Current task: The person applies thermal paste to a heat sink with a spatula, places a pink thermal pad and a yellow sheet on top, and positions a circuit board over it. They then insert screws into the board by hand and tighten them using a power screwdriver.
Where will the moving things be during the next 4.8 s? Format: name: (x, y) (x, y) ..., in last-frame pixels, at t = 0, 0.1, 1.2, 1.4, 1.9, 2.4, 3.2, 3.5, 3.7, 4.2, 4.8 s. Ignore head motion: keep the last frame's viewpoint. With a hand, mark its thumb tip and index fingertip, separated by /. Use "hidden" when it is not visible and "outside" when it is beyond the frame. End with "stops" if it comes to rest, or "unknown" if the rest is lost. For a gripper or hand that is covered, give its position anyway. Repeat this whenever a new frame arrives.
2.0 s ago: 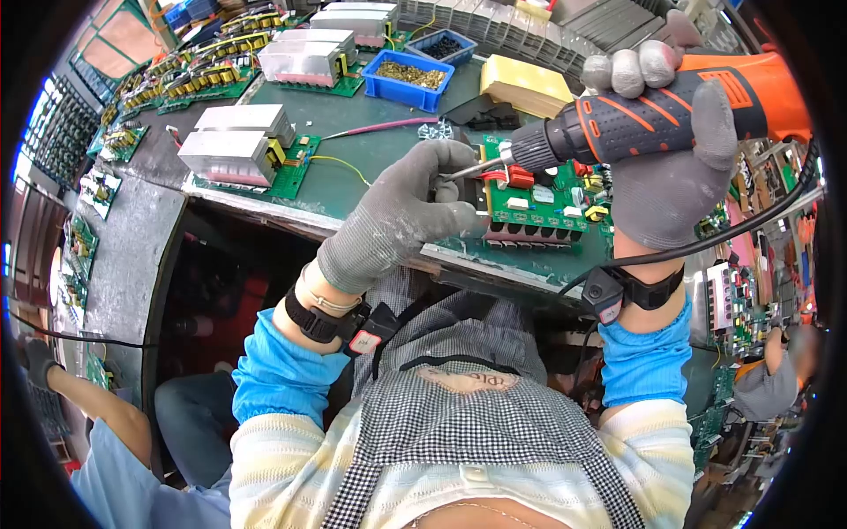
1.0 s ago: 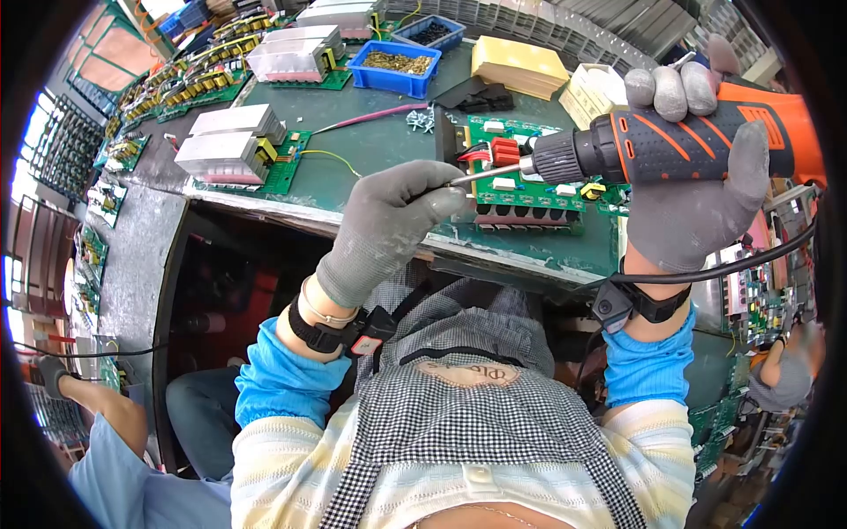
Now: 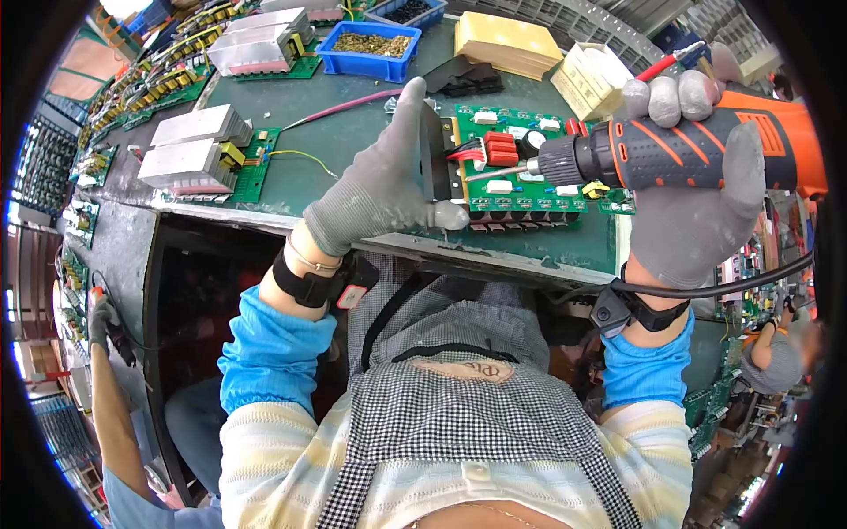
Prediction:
orange and gray power screwdriver: (688, 151) (686, 147) (652, 129) (620, 95) (489, 24) hidden (615, 321) (643, 314) (644, 305) (616, 285) (617, 240)
green circuit board assembly with heat sink: (524, 169) (524, 169) (524, 169) (524, 169) (524, 169) (524, 169) (524, 169) (524, 169) (524, 169) (542, 168) (528, 154)
small silver screw: (464, 180) (465, 176) (451, 185) (436, 193) (399, 220) hidden hidden hidden hidden hidden hidden
left hand: (464, 218)/(414, 87) (465, 215)/(421, 90) (458, 216)/(450, 113) (457, 215)/(446, 115) (457, 216)/(443, 120) (439, 227)/(409, 90) (690, 295)/(654, 266) (604, 241)/(583, 151) (447, 227)/(404, 163) (533, 218)/(575, 144) (544, 202)/(548, 127)
right hand: (744, 151)/(695, 48) (742, 149)/(693, 45) (702, 123)/(633, 20) (676, 54)/outside outside unknown

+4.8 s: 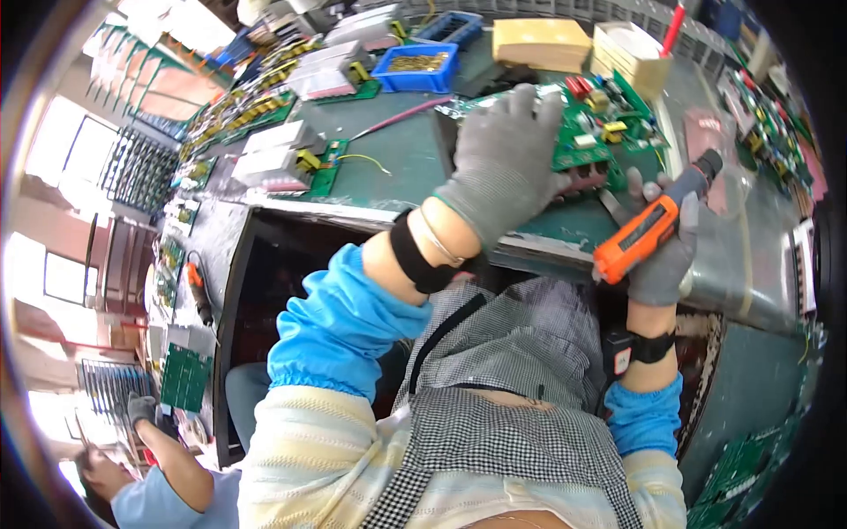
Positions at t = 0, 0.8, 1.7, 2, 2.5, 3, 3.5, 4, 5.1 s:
orange and gray power screwdriver: (659, 217) (703, 251) (564, 248) (519, 258) (520, 290) (537, 310) (603, 354) (598, 345) (603, 358)
small silver screw: hidden hidden hidden (385, 85) (400, 109) (453, 129) (578, 194) (570, 195) (578, 199)
left hand: (564, 176)/(548, 99) (440, 122)/(446, 114) (420, 143)/(418, 139) (367, 84)/(387, 82) (382, 90)/(406, 95) (442, 100)/(452, 108) (540, 188)/(550, 128) (546, 192)/(552, 132) (545, 175)/(551, 130)
right hand: (694, 200)/(659, 177) (733, 261)/(701, 212) (557, 294)/(543, 213) (511, 315)/(503, 224) (505, 332)/(506, 246) (526, 344)/(533, 263) (621, 369)/(592, 326) (606, 359)/(582, 323) (623, 350)/(589, 339)

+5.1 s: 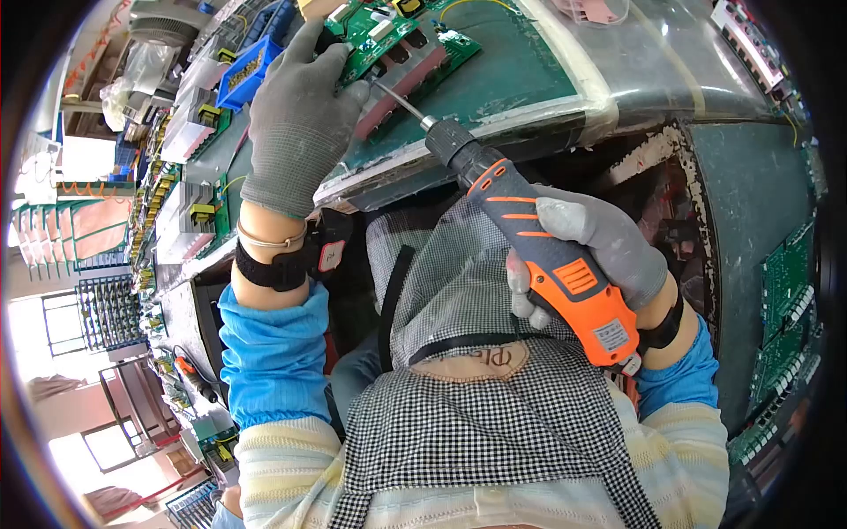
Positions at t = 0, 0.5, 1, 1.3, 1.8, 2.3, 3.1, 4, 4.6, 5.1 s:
orange and gray power screwdriver: (529, 231) (520, 229) (507, 230) (507, 211) (592, 233) (605, 189) (629, 111) (657, 121) (631, 130) (613, 132)
green circuit board assembly with heat sink: (389, 46) (389, 46) (389, 46) (389, 46) (389, 46) (362, 58) (428, 27) (431, 13) (410, 17) (410, 17)
small silver screw: (375, 81) (367, 77) (360, 79) (355, 75) hidden hidden hidden hidden hidden hidden
left hand: (359, 86)/(340, 44) (353, 83)/(342, 44) (349, 82)/(342, 43) (349, 81)/(346, 42) (220, 113)/(204, 86) (325, 181)/(344, 170) (569, 15)/(552, 17) (441, 62)/outside (475, 17)/outside outside
right hand: (543, 207)/(506, 219) (541, 207)/(499, 222) (527, 208)/(491, 230) (528, 173)/(490, 208) (628, 225)/(563, 183) (649, 193)/(573, 173) (660, 101)/(620, 87) (692, 126)/(633, 109) (670, 112)/(617, 95) (668, 114)/(592, 92)

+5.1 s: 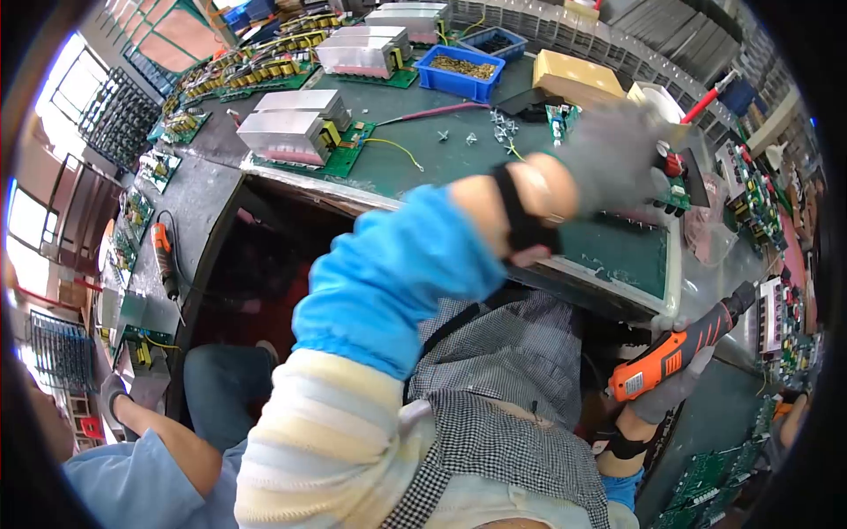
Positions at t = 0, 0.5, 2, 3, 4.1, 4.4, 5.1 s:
orange and gray power screwdriver: (684, 344) (685, 303) (617, 365) (654, 369) (638, 349) (635, 346) (659, 358)
small silver screw: (442, 135) hidden (662, 226) (712, 248) (672, 228) (669, 223) (695, 243)
left hand: (659, 183)/(654, 131) (448, 135)/(438, 133) (677, 177)/(669, 187) (690, 185)/(687, 131) (637, 215)/(674, 178) (642, 211)/(670, 176) (648, 197)/(672, 177)
right hand: (713, 352)/(687, 318) (711, 310)/(686, 257) (606, 387)/(623, 314) (646, 390)/(652, 336) (638, 365)/(629, 324) (635, 360)/(627, 318) (674, 355)/(644, 336)

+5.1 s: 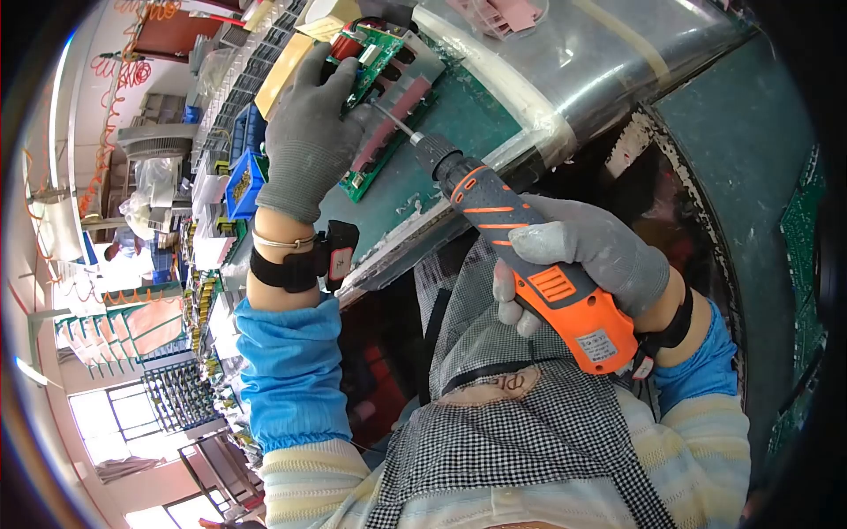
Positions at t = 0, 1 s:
right hand: (521, 236)/(490, 233) (506, 248)/(486, 236)

